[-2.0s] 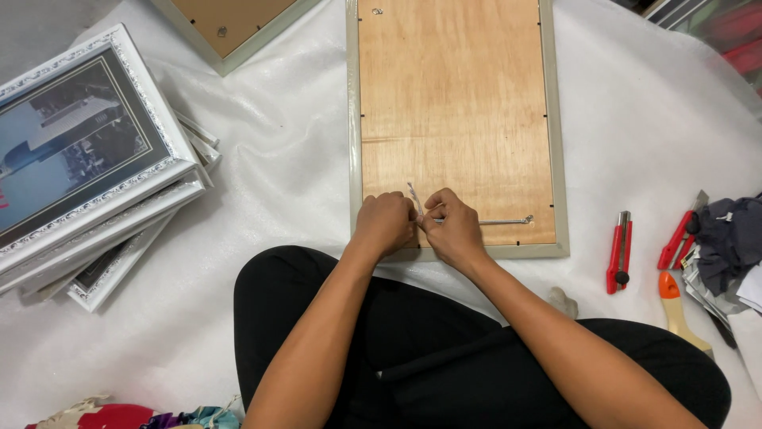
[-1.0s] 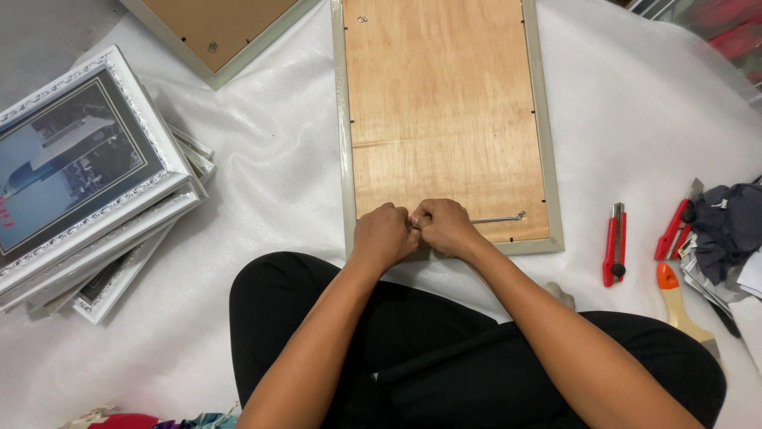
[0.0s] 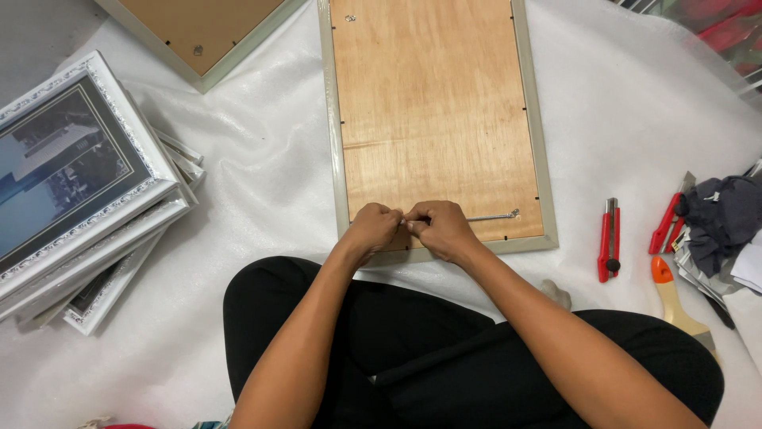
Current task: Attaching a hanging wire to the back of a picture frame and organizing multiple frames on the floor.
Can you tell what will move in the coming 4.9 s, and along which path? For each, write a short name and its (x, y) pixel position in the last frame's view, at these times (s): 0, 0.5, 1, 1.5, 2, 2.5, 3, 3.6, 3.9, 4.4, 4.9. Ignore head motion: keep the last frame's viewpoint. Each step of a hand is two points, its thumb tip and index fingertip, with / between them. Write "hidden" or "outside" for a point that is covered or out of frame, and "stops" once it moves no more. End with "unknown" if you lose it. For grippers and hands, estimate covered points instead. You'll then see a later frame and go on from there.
left hand: (399, 216)/(400, 231) (392, 222)/(396, 218) (392, 229)/(395, 225) (388, 229)/(392, 225) (388, 232)/(390, 223) (400, 237)/(392, 238) (391, 230)/(392, 238) (395, 208)/(394, 221) (383, 221)/(387, 216) (383, 224)/(386, 223) (383, 240)/(384, 223)
right hand: (410, 227)/(406, 226) (405, 220)/(405, 219) (406, 222)/(403, 218) (407, 223)/(409, 211) (408, 225)/(407, 231) (409, 224)/(407, 232) (409, 229)/(403, 228) (404, 223)/(406, 224) (400, 222)/(399, 220) stops

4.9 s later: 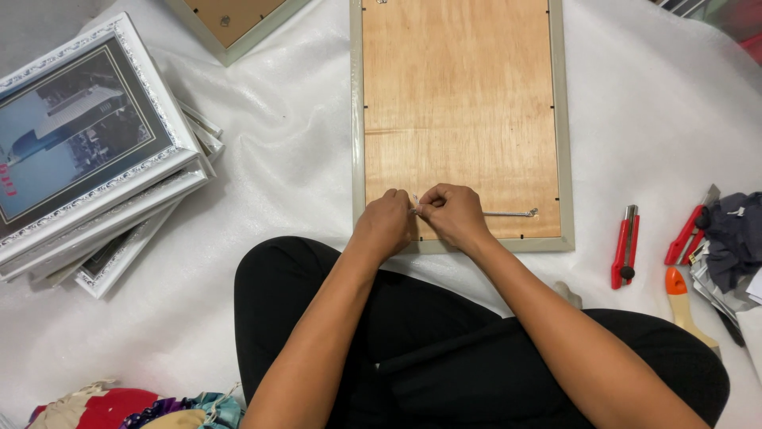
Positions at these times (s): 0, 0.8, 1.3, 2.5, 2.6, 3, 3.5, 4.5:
left hand: (401, 229)/(403, 212) (405, 212)/(403, 210) (412, 215)/(404, 218) (405, 218)/(405, 216) (404, 218)/(405, 216) (405, 221)/(405, 214) (416, 227)/(412, 227) (400, 211)/(403, 215)

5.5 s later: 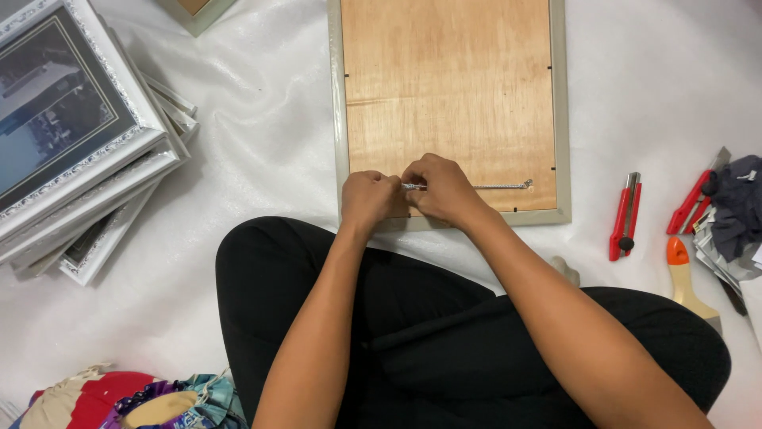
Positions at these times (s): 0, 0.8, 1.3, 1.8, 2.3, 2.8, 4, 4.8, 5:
left hand: (393, 183)/(393, 190) (398, 178)/(394, 190) (392, 186)/(393, 191) (396, 191)/(394, 201) (400, 202)/(399, 206) (399, 207)/(399, 208) (390, 184)/(393, 189) (382, 195)/(383, 194) (390, 192)/(388, 188)
right hand: (409, 198)/(406, 184) (405, 193)/(411, 186) (410, 191)/(407, 191) (405, 193)/(404, 192) (405, 189)/(405, 191) (410, 191)/(410, 203) (403, 187)/(399, 184) stops

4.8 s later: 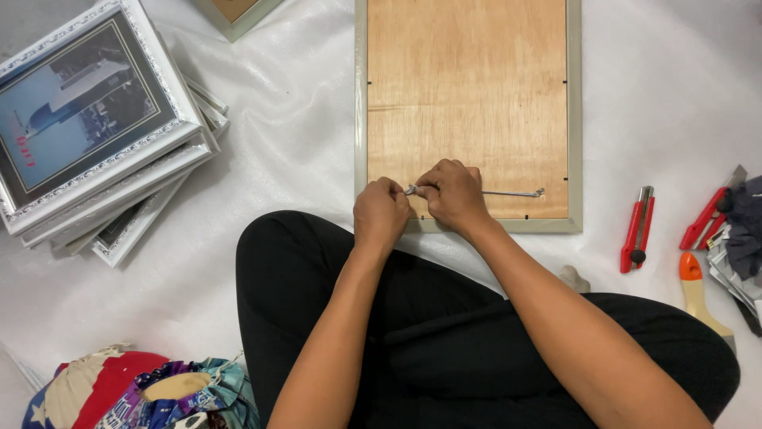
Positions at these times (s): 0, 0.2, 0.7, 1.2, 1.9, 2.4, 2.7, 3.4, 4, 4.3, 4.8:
left hand: (399, 197)/(400, 197) (407, 196)/(405, 191) (410, 193)/(407, 194) (407, 195)/(401, 200) (412, 204)/(408, 203) (413, 200)/(411, 208) (404, 193)/(406, 203) (408, 196)/(406, 197) (414, 194)/(412, 197) (408, 193)/(407, 198) (409, 189)/(411, 196)

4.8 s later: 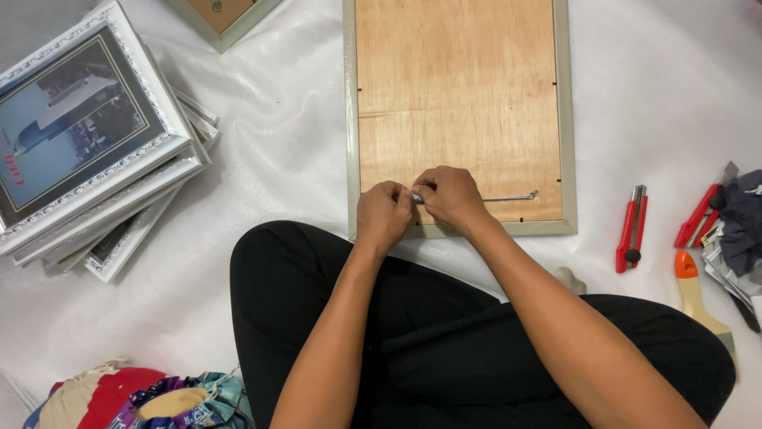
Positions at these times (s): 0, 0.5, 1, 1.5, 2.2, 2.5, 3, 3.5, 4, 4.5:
silver-grey hanging cord: (485, 200) (482, 196) (478, 198) (476, 196) (477, 197) (485, 200) (480, 191) (476, 193) (473, 193) (467, 195)
left hand: (405, 194)/(407, 201) (398, 191)/(400, 199) (399, 194)/(403, 201) (398, 196)/(401, 200) (407, 195)/(406, 197) (401, 196)/(403, 196) (395, 193)/(396, 197) (393, 191)/(395, 195) (388, 193)/(390, 198) (385, 193)/(386, 198)
right hand: (420, 190)/(416, 190) (418, 199)/(419, 194) (411, 201)/(412, 193) (415, 195)/(408, 193) (418, 189)/(413, 199) (426, 200)/(418, 193) (416, 197)/(412, 193) (418, 194)/(413, 193) (413, 199)/(409, 199) (407, 197)/(401, 194)

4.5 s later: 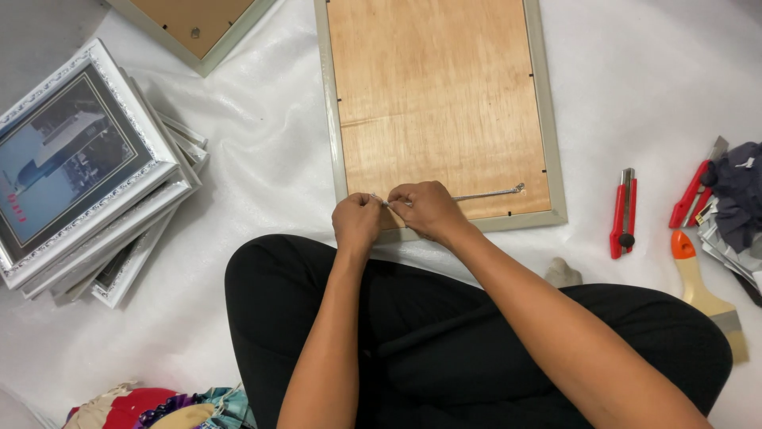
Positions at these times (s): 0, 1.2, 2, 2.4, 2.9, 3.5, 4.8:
right hand: (396, 206)/(391, 203) (395, 205)/(397, 200) (386, 207)/(389, 206) (392, 209)/(393, 204) (395, 203)/(392, 202) (401, 202)/(400, 208) (408, 199)/(406, 196)

